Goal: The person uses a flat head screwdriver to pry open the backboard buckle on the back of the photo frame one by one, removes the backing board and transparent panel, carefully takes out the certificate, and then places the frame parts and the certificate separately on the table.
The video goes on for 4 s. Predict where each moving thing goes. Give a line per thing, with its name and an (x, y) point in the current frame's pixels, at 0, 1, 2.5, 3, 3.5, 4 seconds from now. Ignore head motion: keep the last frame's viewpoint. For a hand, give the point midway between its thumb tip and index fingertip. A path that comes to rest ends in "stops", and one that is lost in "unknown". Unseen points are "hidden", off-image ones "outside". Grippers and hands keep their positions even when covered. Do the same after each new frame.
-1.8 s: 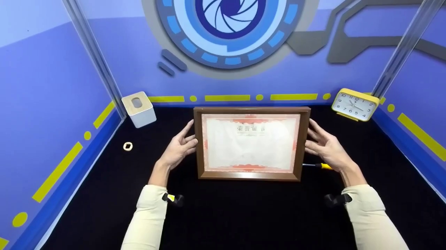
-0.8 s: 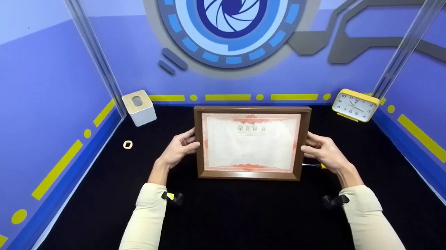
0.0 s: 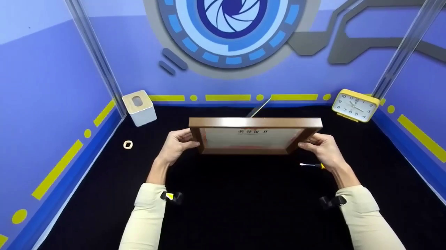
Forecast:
brown wooden photo frame: (252, 136) (249, 143) (243, 160) stops
left hand: (204, 139) (200, 141) (208, 161) stops
right hand: (299, 142) (299, 137) (281, 163) (282, 165) unknown

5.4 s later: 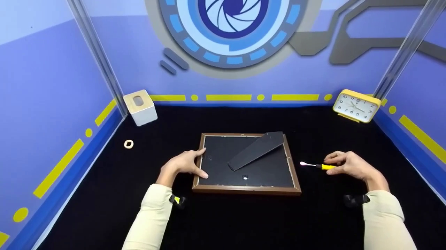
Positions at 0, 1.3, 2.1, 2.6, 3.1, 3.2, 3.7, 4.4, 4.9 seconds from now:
yellow-handled flat head screwdriver: (323, 167) (312, 154) (275, 145) (246, 152) (229, 150) (227, 149) (224, 150) (219, 148) (211, 143)
right hand: (326, 169) (318, 157) (282, 149) (251, 154) (234, 153) (232, 153) (229, 154) (225, 151) (215, 147)

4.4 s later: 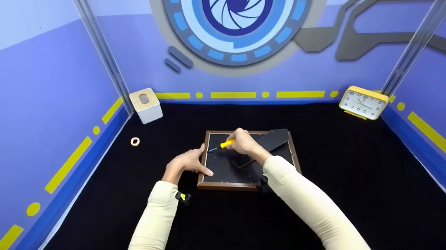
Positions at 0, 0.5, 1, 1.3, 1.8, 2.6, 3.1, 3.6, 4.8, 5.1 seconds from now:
yellow-handled flat head screwdriver: (224, 145) (215, 140) (213, 141) (212, 141) (241, 131) (311, 138) (317, 150) (320, 150) (297, 154) (300, 152)
right hand: (229, 148) (220, 144) (209, 139) (218, 140) (245, 135) (314, 140) (319, 153) (321, 152) (292, 157) (294, 158)

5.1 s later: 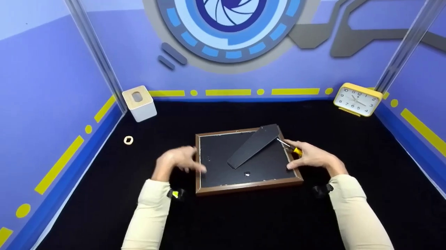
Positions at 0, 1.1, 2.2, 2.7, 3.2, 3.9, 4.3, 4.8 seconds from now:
brown wooden photo frame: (245, 158) (239, 164) (247, 168) stops
yellow-handled flat head screwdriver: (295, 149) (299, 147) (284, 153) (284, 154) (283, 154) (283, 154) (285, 153) (291, 138)
left hand: (204, 162) (202, 158) (215, 167) stops
right hand: (289, 155) (290, 154) (280, 156) (281, 160) (281, 159) (281, 160) (281, 156) (292, 142)

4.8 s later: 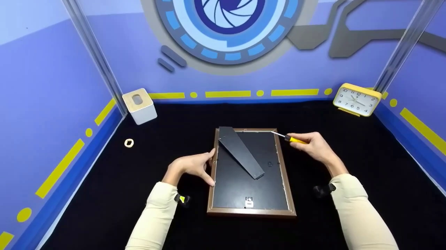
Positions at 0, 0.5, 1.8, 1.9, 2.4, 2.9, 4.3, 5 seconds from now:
yellow-handled flat head screwdriver: (291, 139) (291, 136) (239, 152) (238, 153) (240, 153) (237, 154) (229, 150) hidden
right hand: (292, 142) (292, 141) (247, 156) (245, 157) (248, 158) (245, 158) (236, 151) (218, 148)

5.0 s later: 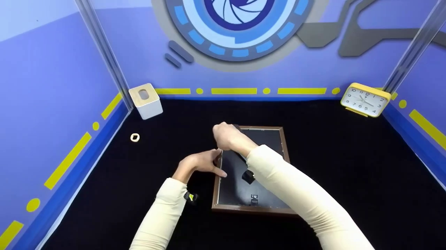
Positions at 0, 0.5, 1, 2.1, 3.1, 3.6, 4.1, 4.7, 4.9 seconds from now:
brown wooden photo frame: (254, 167) (253, 167) (254, 167) (254, 167) (254, 169) (254, 169) (252, 167) (248, 161) (246, 160)
yellow-handled flat head screwdriver: hidden hidden (238, 150) (290, 160) (288, 177) (289, 183) (292, 181) (309, 154) (304, 155)
left hand: (228, 167) (227, 161) (227, 161) (226, 160) (221, 134) (223, 139) (219, 140) (208, 149) (209, 150)
right hand: (224, 145) (227, 144) (245, 152) (286, 160) (288, 181) (290, 185) (293, 183) (301, 165) (298, 160)

